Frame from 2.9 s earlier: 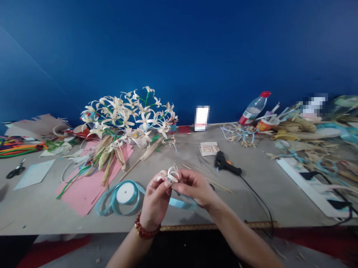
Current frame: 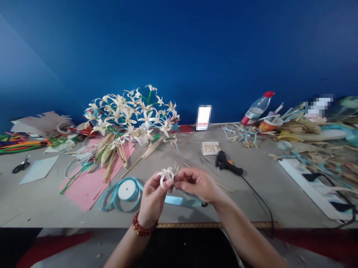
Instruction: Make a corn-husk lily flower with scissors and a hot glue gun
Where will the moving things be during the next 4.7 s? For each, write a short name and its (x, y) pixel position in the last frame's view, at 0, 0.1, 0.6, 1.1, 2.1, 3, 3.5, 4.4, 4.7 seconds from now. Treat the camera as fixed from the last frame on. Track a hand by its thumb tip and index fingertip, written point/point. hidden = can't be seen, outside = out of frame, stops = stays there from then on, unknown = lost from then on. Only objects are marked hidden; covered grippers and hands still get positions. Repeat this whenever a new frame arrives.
white corn-husk lily flower: (167, 177) (167, 177) (169, 175) (171, 176) (171, 175) (168, 177) (165, 176) (179, 163) (191, 155)
light blue satin ribbon: (175, 200) (175, 201) (175, 202) (176, 201) (176, 201) (175, 202) (173, 200) (178, 199) (191, 190)
left hand: (172, 179)/(170, 183) (172, 179)/(170, 182) (171, 181)/(169, 181) (172, 181)/(171, 183) (172, 181)/(169, 182) (172, 180)/(171, 183) (170, 182)/(167, 184) (182, 171)/(179, 172) (192, 163)/(191, 166)
right hand: (173, 184)/(176, 186) (174, 184)/(176, 185) (173, 186)/(180, 188) (175, 189)/(177, 188) (171, 186)/(180, 190) (174, 189)/(182, 190) (169, 190)/(178, 192) (182, 174)/(183, 179) (194, 166)/(194, 168)

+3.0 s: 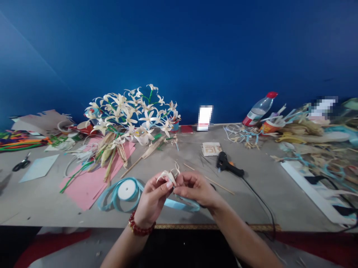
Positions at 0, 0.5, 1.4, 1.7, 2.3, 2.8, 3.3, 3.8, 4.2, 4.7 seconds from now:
white corn-husk lily flower: (168, 178) (165, 178) (180, 164) (192, 156) (181, 160) (173, 164) (174, 165) (173, 165) (173, 167) (170, 169)
light blue satin ribbon: (176, 204) (173, 202) (178, 200) (191, 191) (181, 195) (173, 194) (171, 199) (173, 196) (172, 199) (171, 206)
left hand: (172, 182)/(172, 184) (170, 183)/(167, 186) (183, 172)/(180, 174) (193, 164)/(192, 167) (184, 167)/(180, 172) (179, 170)/(176, 173) (178, 172)/(176, 174) (176, 173)/(173, 172) (175, 175)/(172, 177) (175, 176)/(175, 179)
right hand: (174, 190)/(183, 191) (170, 191)/(179, 193) (182, 176)/(184, 180) (195, 167)/(195, 169) (185, 173)/(186, 175) (182, 173)/(185, 180) (181, 176)/(185, 180) (177, 176)/(181, 184) (177, 179)/(184, 185) (177, 180)/(181, 182)

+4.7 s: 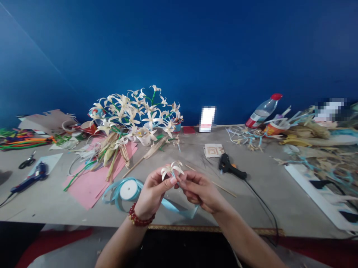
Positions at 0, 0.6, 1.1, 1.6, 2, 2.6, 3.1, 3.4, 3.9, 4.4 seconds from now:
white corn-husk lily flower: (172, 170) (171, 169) (171, 169) (171, 166) (173, 170) (172, 169) (170, 174) (168, 176) (160, 193) (159, 216)
light blue satin ribbon: (173, 208) (174, 205) (174, 205) (175, 196) (175, 201) (176, 195) (176, 198) (174, 195) (175, 193) (180, 196)
left hand: (178, 178)/(178, 180) (177, 177)/(174, 178) (177, 176)/(177, 179) (176, 177)/(173, 177) (176, 179)/(178, 182) (176, 177)/(174, 180) (175, 180)/(175, 184) (174, 184)/(174, 183) (169, 191)/(173, 192) (170, 203)/(174, 202)
right hand: (179, 181)/(183, 184) (178, 179)/(184, 189) (179, 180)/(183, 187) (179, 182)/(180, 187) (179, 183)/(185, 191) (180, 182)/(181, 188) (180, 185)/(181, 192) (179, 187)/(181, 194) (182, 195)/(180, 196) (191, 212)/(183, 210)

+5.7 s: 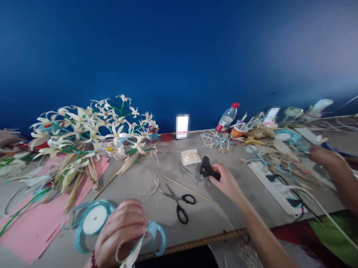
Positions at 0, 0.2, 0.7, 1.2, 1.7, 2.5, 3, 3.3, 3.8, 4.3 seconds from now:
white corn-husk lily flower: (132, 255) (131, 253) (132, 247) (133, 248) (132, 254) (133, 252) (132, 253) (131, 254) (130, 256) (127, 259)
black hot glue gun: (209, 170) (220, 172) (184, 224) (184, 226) (182, 230) (182, 226) (182, 227) stops
light blue satin ribbon: (157, 231) (155, 228) (156, 230) (156, 233) (155, 237) (156, 234) (156, 235) (155, 236) (154, 239) (152, 241)
left hand: (143, 238)/(150, 231) (143, 232)/(147, 227) (145, 229)/(147, 223) (145, 228)/(148, 224) (145, 234)/(147, 228) (146, 231)/(148, 226) (144, 234)/(148, 227) (143, 233)/(147, 229) (143, 234)/(146, 231) (142, 238)/(144, 234)
right hand: (211, 175)/(211, 169) (215, 176)/(213, 172) (187, 236)/(180, 228) (186, 237)/(181, 231) (185, 237)/(182, 237) (183, 232)/(183, 233) (184, 230)/(185, 234) (184, 232)/(185, 235) stops

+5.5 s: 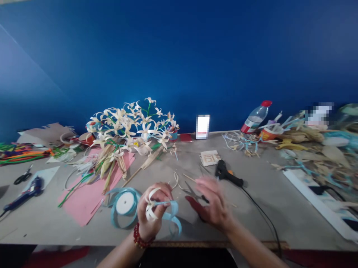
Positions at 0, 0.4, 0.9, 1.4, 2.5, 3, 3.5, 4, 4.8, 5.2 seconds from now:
white corn-husk lily flower: (152, 204) (157, 207) (161, 218) (165, 236) (164, 250) (159, 237) (156, 193) (162, 183) (159, 187) (159, 186)
light blue satin ribbon: (174, 218) (180, 224) (191, 217) (188, 214) (186, 216) (185, 214) (176, 191) (174, 197) stops
left hand: (167, 201)/(167, 203) (173, 206)/(173, 210) (175, 214)/(177, 215) (172, 230)/(181, 225) (169, 240)/(180, 234) (173, 234)/(176, 226) (169, 195)/(169, 194) (170, 188)/(167, 188) stops
right hand: (193, 195)/(196, 187) (191, 216)/(185, 225) (188, 206)/(191, 209) (181, 206)/(191, 207) (177, 212)/(183, 211) (176, 208)/(180, 209) (194, 202)/(194, 182) (177, 198)/(179, 181) (176, 199)/(177, 184) (177, 199)/(177, 184)

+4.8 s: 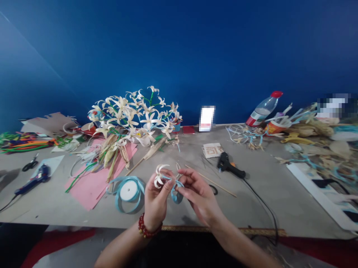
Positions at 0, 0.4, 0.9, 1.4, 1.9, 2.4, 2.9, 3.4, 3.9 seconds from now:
white corn-husk lily flower: (162, 176) (162, 175) (158, 176) (159, 184) (164, 199) (209, 215) (236, 260) (225, 248) (215, 238)
light blue satin ribbon: (176, 188) (175, 187) (173, 189) (172, 198) (175, 218) (148, 216) (153, 217) (166, 215) (153, 205)
left hand: (172, 179)/(170, 177) (172, 179)/(169, 178) (168, 181)/(166, 179) (168, 189)/(166, 187) (175, 205)/(175, 204) (201, 229)/(202, 234) outside outside (221, 266)/(205, 252)
right hand: (179, 188)/(179, 173) (179, 188)/(179, 173) (176, 188)/(175, 175) (175, 198)/(176, 183) (180, 217)/(182, 199) (204, 224)/(208, 206) (213, 199)/(204, 191) (125, 241)/(134, 231) (146, 188)/(151, 188)

